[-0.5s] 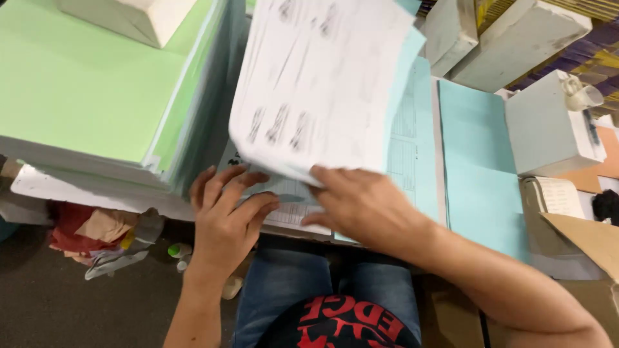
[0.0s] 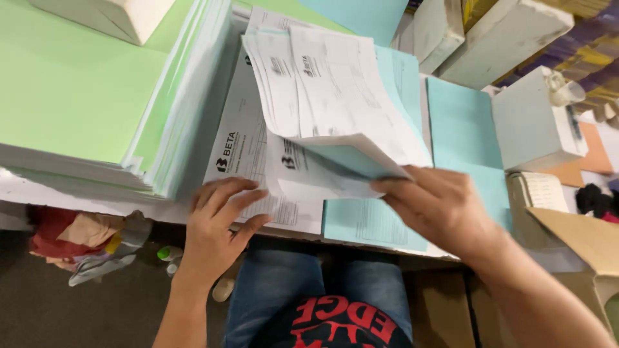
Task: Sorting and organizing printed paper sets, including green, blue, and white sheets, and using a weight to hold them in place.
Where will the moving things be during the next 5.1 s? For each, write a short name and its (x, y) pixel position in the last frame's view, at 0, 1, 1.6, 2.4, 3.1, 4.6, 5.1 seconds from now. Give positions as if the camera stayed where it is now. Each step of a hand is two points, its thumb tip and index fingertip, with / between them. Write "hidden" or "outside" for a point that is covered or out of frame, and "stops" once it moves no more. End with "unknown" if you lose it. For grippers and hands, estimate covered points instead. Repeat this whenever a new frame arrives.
bundle of white and blue printed sheets: (334, 106) (377, 147) (387, 135) (358, 76) (359, 148) (496, 88) (396, 62)
left hand: (271, 216)/(262, 192) (221, 212)/(241, 197) (227, 219)/(245, 199) (264, 217)/(274, 209) (259, 212)/(244, 194) (284, 144)/(220, 85) (232, 74)/(172, 25)
right hand: (386, 190)/(380, 182) (396, 235)/(391, 220) (381, 234)/(386, 229) (360, 190)/(367, 169) (386, 257)/(395, 251) (594, 58)/(598, 4) (603, 127)/outside

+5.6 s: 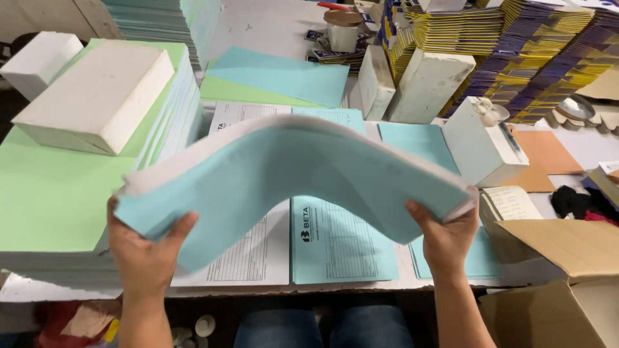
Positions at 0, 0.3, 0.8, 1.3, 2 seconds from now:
bundle of white and blue printed sheets: (300, 159) (304, 171) (298, 194) (305, 200) (358, 150)
left hand: (199, 214)/(162, 187) (203, 223)/(184, 213) (197, 242)/(179, 227) (188, 236)/(183, 230) (296, 113)/(298, 104)
right hand: (407, 204)/(426, 190) (396, 211)/(409, 197) (401, 221)/(415, 202) (406, 211)/(421, 199) (362, 205)/(372, 125)

